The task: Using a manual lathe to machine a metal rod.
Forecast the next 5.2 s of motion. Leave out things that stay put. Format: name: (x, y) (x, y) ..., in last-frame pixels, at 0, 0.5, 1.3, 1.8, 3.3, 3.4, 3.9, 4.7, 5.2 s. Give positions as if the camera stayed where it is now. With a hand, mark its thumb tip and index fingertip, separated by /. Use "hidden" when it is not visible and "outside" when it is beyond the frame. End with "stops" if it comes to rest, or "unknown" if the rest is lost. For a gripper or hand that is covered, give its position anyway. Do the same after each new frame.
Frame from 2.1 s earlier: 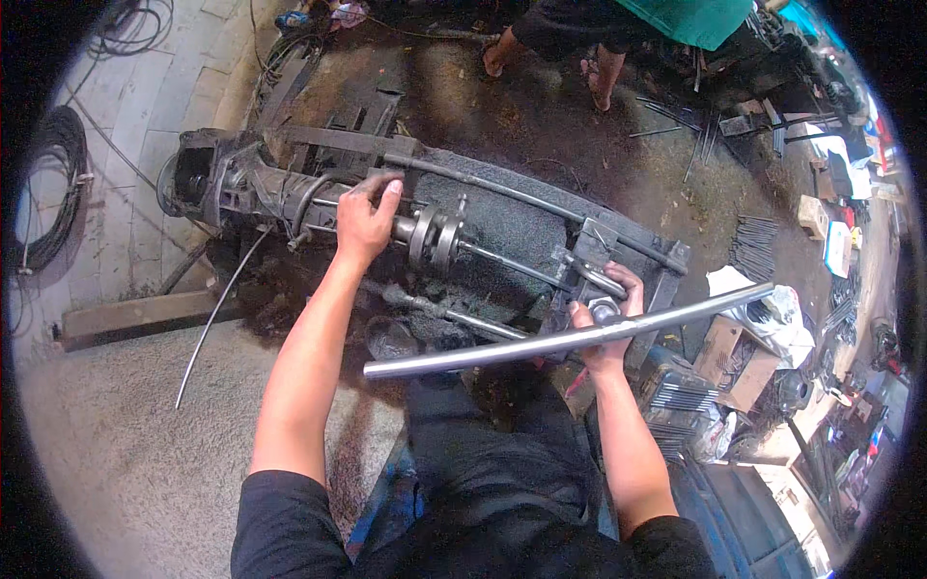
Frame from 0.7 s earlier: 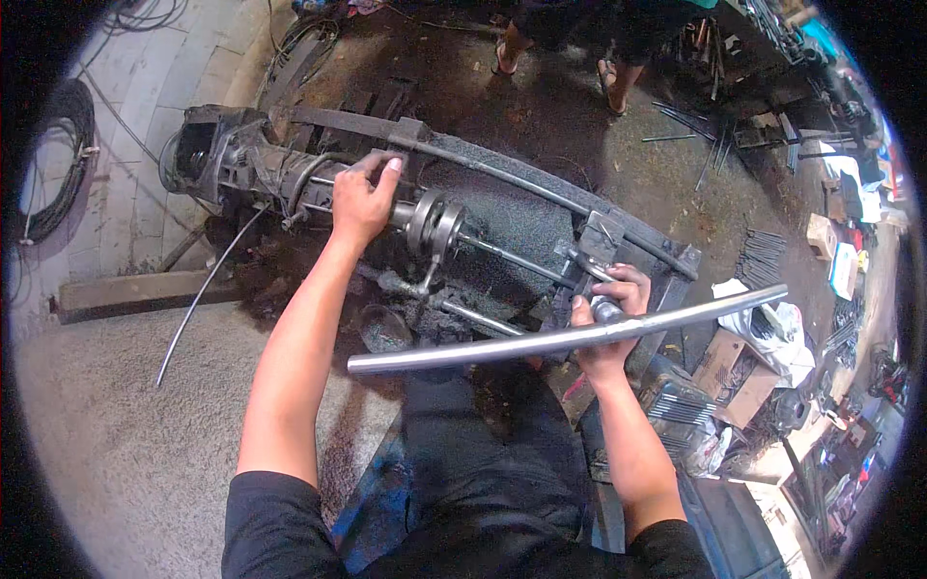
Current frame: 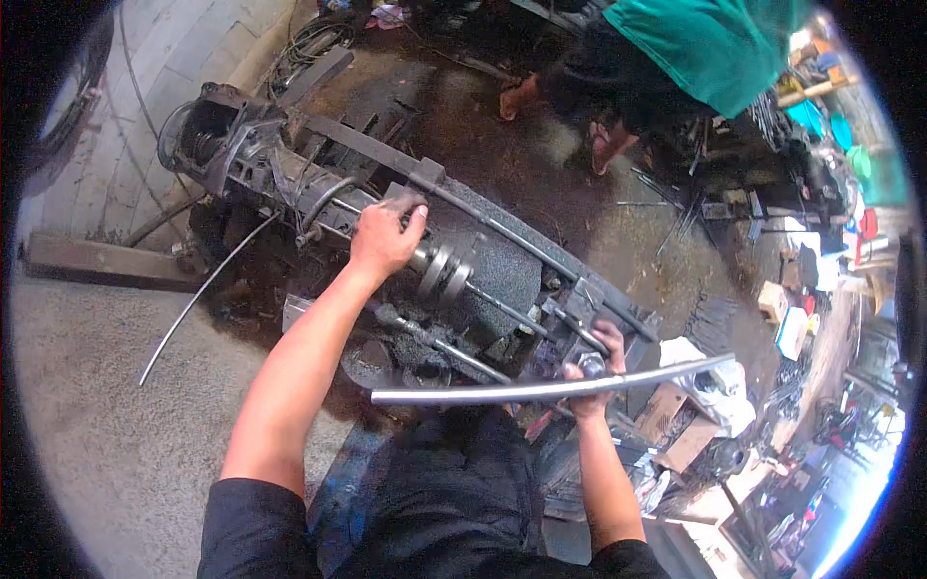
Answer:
long steel T-handle: (577, 386) (592, 413) (584, 405) (584, 374) (585, 364) (587, 368) (582, 359) (577, 364) (574, 364)
left hand: (423, 210)/(420, 201) (423, 215)/(422, 205) (420, 215)/(417, 204) (431, 207)/(426, 196) (326, 345)/(324, 333) (328, 341)/(325, 330) (325, 329)/(323, 318) (324, 336)/(321, 324) (331, 336)/(324, 322)
right hand: (559, 365)/(592, 334) (571, 379)/(605, 348) (562, 375)/(594, 345) (571, 356)/(600, 327) (587, 315)/(598, 313) (568, 331)/(584, 326) (564, 318)/(582, 318) (568, 318)/(582, 325) (571, 318)/(591, 322)

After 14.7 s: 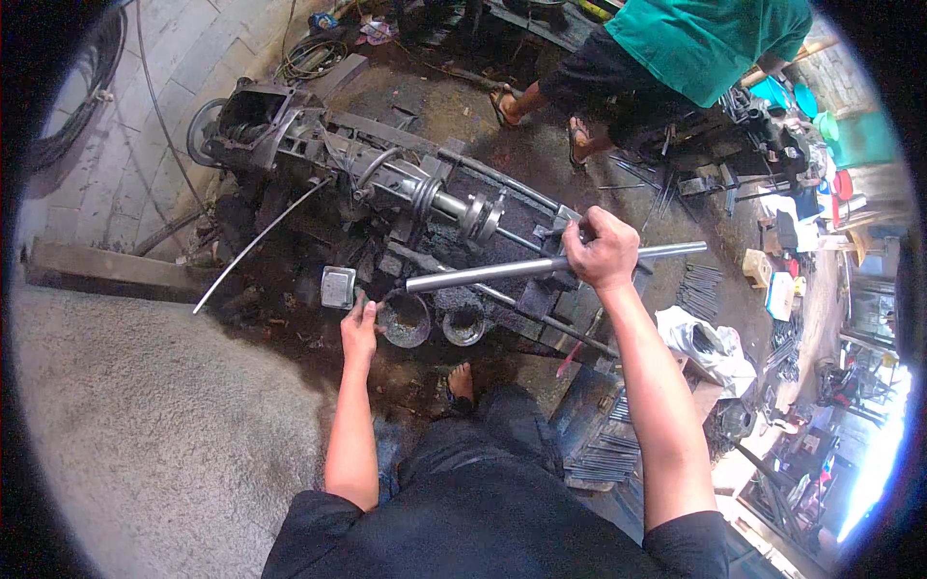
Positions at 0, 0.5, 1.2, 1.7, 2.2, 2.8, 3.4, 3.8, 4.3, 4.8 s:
thin metal rod: (252, 243) (252, 243) (252, 243) (252, 243) (266, 243) (272, 249) (260, 243) stops
long steel T-handle: (569, 262) (571, 262) (585, 260) (588, 259) (569, 205) (562, 219) (551, 207) (564, 205) (589, 217) (595, 217)
green switch lever: (359, 295) (361, 303) (363, 307) (365, 318) (365, 318) (365, 318) (365, 318) (364, 326) (355, 306) (356, 306)
left hand: (372, 301)/(362, 293) (371, 318)/(360, 302) (376, 328)/(366, 320) (297, 296)/(288, 288) (268, 252)/(269, 240) (270, 266)/(270, 258) (294, 269)/(304, 274) (359, 336)/(361, 337) (347, 305)/(360, 319) (352, 313)/(363, 325)
right hand: (572, 224)/(591, 233) (570, 221)/(588, 232) (547, 222)/(563, 226) (439, 258)/(465, 269) (444, 279)/(472, 285) (444, 286)/(484, 300) (449, 279)/(484, 293) (445, 270)/(471, 281) (438, 272)/(464, 283) (434, 272)/(459, 281)

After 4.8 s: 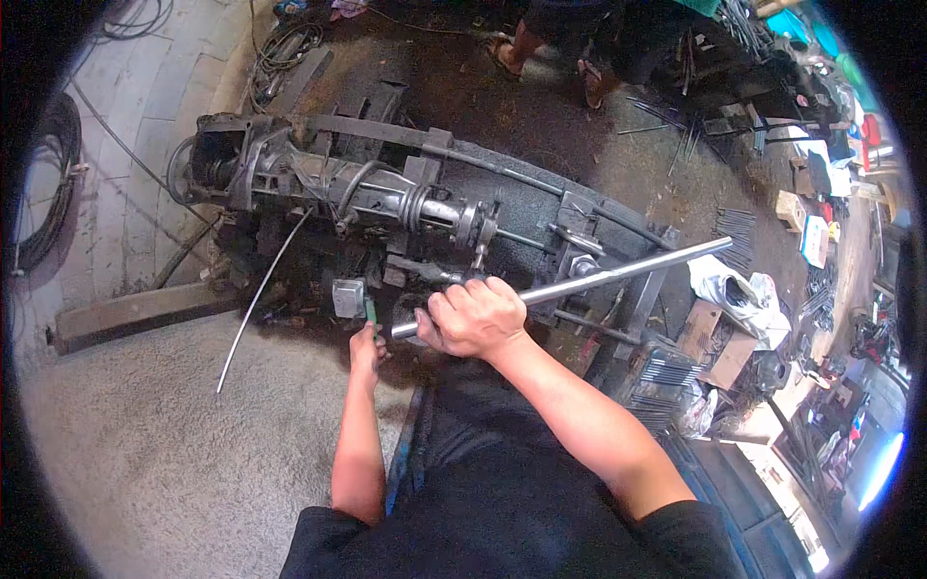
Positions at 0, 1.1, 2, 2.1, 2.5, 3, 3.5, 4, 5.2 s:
thin metal rod: (255, 300) (255, 300) (218, 231) (227, 227) (244, 220) (234, 229) (228, 173) (220, 173) (224, 180)
long steel T-handle: (578, 284) (553, 289) (549, 275) stops
green switch lever: (371, 313) (384, 326) stops
metal pulley wheel: (183, 171) (183, 171) (183, 171) (195, 162) (209, 161) (206, 162) (207, 156) (209, 154) (203, 161)
left hand: (368, 319)/(381, 327) (361, 304)/(361, 305) (183, 180)/(158, 164) (191, 162)/(173, 145) (211, 149)/(202, 123) (207, 157)/(195, 130) (209, 147)/(199, 125) (210, 146)/(203, 128) (208, 150)/(196, 138)
right hand: (425, 308)/(452, 314) (386, 298)/(407, 278) (217, 217)/(221, 224) (226, 209)/(226, 214) (246, 198)/(245, 207) (237, 202)/(234, 208) (239, 181)/(246, 180) (225, 180)/(230, 183) (229, 178)/(233, 183)

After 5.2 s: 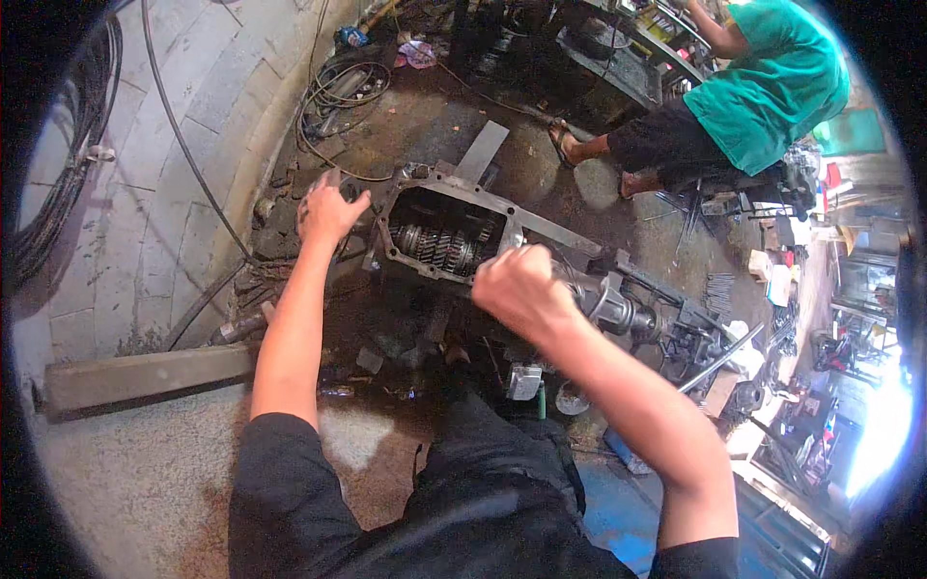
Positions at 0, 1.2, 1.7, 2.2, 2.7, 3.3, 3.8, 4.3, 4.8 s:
thin metal rod: (507, 272) (580, 271) (600, 374) (574, 416) (581, 406) (567, 410) stops
green switch lever: (542, 401) (542, 401) (542, 401) (542, 401) (542, 401) (517, 382) (544, 394) (552, 400) (555, 394)
metal pulley wheel: (342, 207) (341, 219) (342, 226) stops
left hand: (365, 197)/(335, 173) (347, 230)/(308, 199) (394, 277)/(374, 244) (556, 375)/(569, 358) (567, 376)/(572, 347) (523, 388)/(520, 388) (533, 403)/(528, 393) (567, 400)/(544, 390) (571, 409)/(539, 394)
right hand: (516, 272)/(522, 280) (556, 266)/(558, 268) (595, 378)/(591, 371) (565, 399)/(560, 389) (565, 368)/(559, 366) (704, 333)/(704, 321) (702, 334)/(703, 320) (703, 336)/(702, 324) (701, 340)/(699, 328)

